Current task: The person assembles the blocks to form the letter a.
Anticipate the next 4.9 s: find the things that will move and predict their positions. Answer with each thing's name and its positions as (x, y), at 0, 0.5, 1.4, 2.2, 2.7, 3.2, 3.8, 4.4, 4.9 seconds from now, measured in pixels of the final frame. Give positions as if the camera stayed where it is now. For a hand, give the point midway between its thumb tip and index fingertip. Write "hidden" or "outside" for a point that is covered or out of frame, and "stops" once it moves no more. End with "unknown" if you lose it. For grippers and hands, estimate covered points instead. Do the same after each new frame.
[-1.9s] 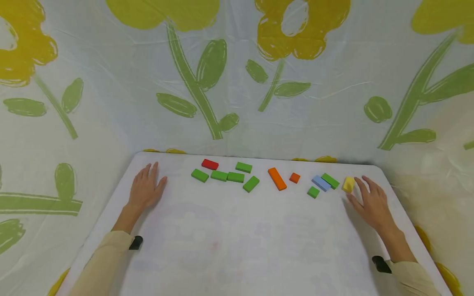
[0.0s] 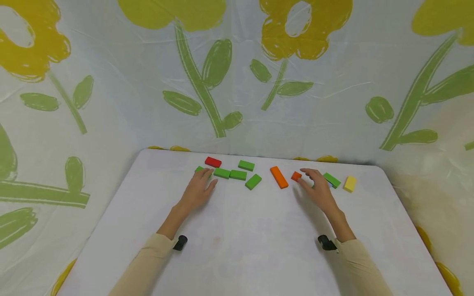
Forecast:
long orange block: (279, 177) (279, 177) (278, 176) (276, 181) (275, 184) stops
left hand: (215, 176) (231, 185) (244, 199) (246, 202) (254, 198) (264, 189) (272, 185) stops
right hand: (302, 176) (290, 176) (282, 179) (280, 182) (279, 187) (278, 192) (282, 189) (299, 176) (300, 176)

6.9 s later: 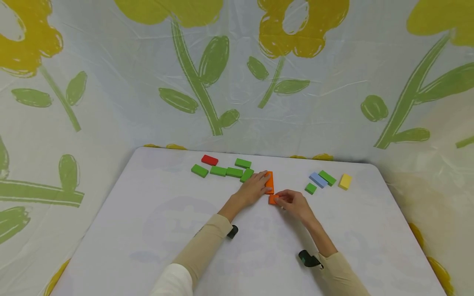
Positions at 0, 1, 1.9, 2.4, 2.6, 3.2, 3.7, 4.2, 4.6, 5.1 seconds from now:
green rectangular block: (247, 174) (247, 174) (247, 174) (250, 173) (250, 173) (253, 173) (258, 172) stops
left hand: (272, 183) (272, 183) (272, 182) (257, 174) (252, 174) (252, 178) (259, 173) stops

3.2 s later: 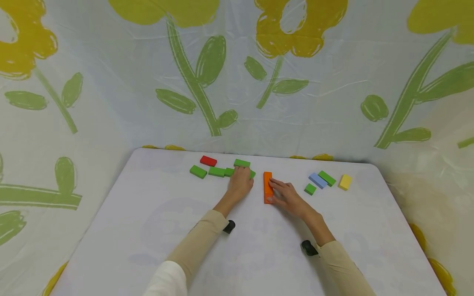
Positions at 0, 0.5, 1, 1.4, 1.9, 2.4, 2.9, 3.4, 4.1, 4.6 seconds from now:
green rectangular block: (230, 172) (230, 172) (230, 172) (230, 172) (230, 172) (238, 168) (236, 169) (239, 172) stops
left hand: (251, 179) (258, 174) (261, 173) (262, 173) (259, 170) (242, 166) (237, 169) (241, 172) (243, 173) (245, 172)

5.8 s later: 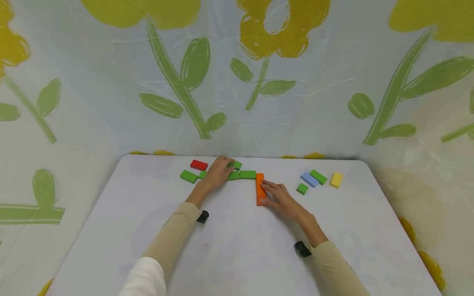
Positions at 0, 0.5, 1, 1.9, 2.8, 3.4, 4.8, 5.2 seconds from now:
green rectangular block: (236, 164) (237, 165) (235, 164) (233, 166) (237, 186) (245, 203) (257, 217) (259, 214)
left hand: (236, 166) (237, 164) (237, 165) (237, 165) (243, 186) (250, 204) (259, 211) (260, 208)

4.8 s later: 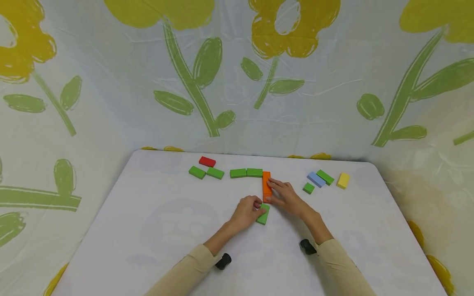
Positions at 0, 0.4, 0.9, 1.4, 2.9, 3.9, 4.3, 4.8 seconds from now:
left hand: (265, 209) (266, 206) (268, 203) (268, 202) (265, 203) (240, 183) (228, 176) (216, 173)

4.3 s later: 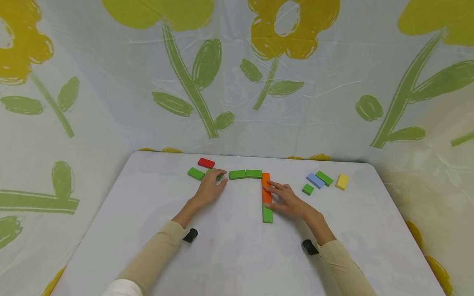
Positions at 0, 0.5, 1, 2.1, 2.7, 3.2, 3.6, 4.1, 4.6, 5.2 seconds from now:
green rectangular block: (218, 176) (216, 175) (216, 176) (228, 187) (244, 194) (253, 198) stops
left hand: (227, 177) (215, 175) (215, 178) (227, 190) (243, 196) (253, 199) (253, 200) (254, 200) (254, 199) (242, 192)

